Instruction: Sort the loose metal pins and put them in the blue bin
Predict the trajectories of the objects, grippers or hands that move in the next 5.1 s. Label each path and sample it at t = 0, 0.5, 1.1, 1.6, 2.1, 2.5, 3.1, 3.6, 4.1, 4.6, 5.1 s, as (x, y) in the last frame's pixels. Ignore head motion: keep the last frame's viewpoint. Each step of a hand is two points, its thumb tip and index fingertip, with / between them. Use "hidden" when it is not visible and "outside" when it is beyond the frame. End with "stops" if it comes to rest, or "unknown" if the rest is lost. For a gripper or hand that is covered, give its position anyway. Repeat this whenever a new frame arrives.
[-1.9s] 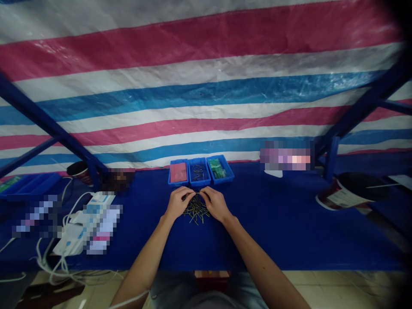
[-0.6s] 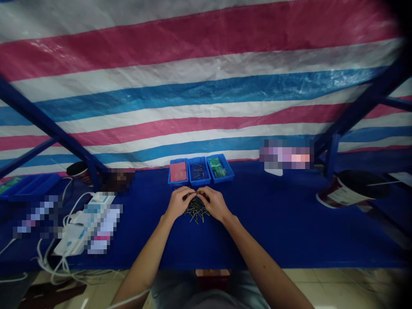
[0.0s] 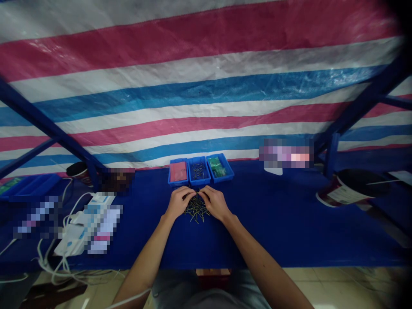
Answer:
thin metal pin: (197, 192) (198, 190) (199, 180) hidden hidden hidden hidden hidden hidden hidden hidden
left hand: (196, 193)/(197, 194) (190, 189)/(192, 192) (188, 186)/(189, 188) (189, 187)/(190, 189) (192, 191)/(194, 190) (196, 194)/(198, 193) stops
right hand: (201, 192)/(198, 195) (205, 189)/(202, 194) (203, 181)/(199, 179) (202, 192)/(197, 190) (205, 190)/(202, 193) (199, 191)/(200, 192) (200, 192)/(197, 193) (199, 193)/(194, 192) (199, 192)/(199, 198) (199, 192)/(199, 199) (199, 193)/(193, 195)

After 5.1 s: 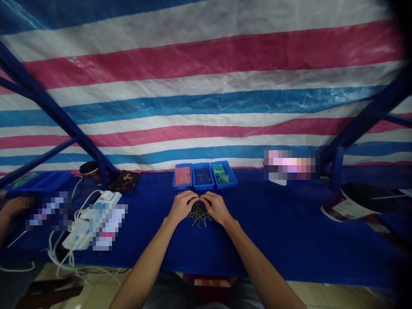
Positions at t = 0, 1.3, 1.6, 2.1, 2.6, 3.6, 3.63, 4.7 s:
left hand: (199, 198)/(200, 199) (198, 198)/(199, 200) (198, 197)/(200, 199) (199, 198)/(200, 202) (199, 197)/(200, 200) (195, 194)/(197, 195) (194, 193)/(196, 194) (185, 188)/(187, 187)
right hand: (202, 198)/(197, 199) (202, 198)/(197, 198) (202, 199)/(197, 199) (202, 198)/(198, 198) (202, 198)/(198, 198) (205, 195)/(202, 197) (206, 194)/(203, 196) (217, 215)/(216, 214)

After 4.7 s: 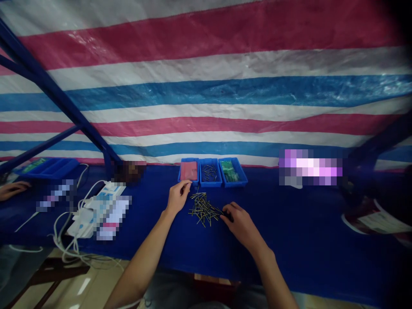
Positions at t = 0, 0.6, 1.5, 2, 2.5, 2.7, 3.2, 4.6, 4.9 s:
thin metal pin: (220, 213) (208, 195) hidden hidden hidden (202, 191) (201, 194) (204, 198) (202, 195)
left hand: (190, 185)/(193, 184) (197, 191)/(201, 187) (199, 192)/(201, 195) (197, 190)/(198, 192) (199, 191)/(199, 192) (199, 191)/(200, 192) (200, 193)/(201, 196) stops
right hand: (223, 215)/(223, 214) (215, 196)/(213, 199) unknown

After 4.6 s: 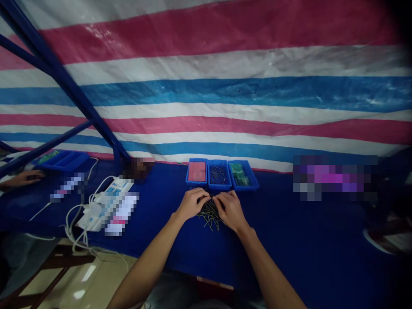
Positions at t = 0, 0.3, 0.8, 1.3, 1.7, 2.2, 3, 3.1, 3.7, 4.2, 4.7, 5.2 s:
thin metal pin: (212, 197) (210, 194) (209, 193) (209, 194) (209, 194) (209, 193) (211, 193) (211, 192) (215, 189) (217, 181) hidden hidden
left hand: (209, 194)/(209, 196) (207, 193)/(208, 195) (207, 192)/(207, 195) (208, 194)/(210, 196) (208, 194)/(210, 196) (207, 192)/(209, 194) (208, 192)/(209, 194) (208, 193)/(209, 195) (203, 188)/(204, 191) (199, 185)/(200, 186) (204, 192)/(204, 191) (204, 190)/(204, 190)
right hand: (213, 195)/(213, 200) (212, 196)/(210, 195) (212, 195)/(210, 196) (212, 195)/(209, 196) (212, 194)/(210, 197) (212, 194)/(209, 192) (215, 192)/(214, 198) (215, 192)/(216, 200) (221, 190)/(218, 190) (221, 183)/(217, 181) (214, 192)/(211, 189) (216, 192)/(212, 191)

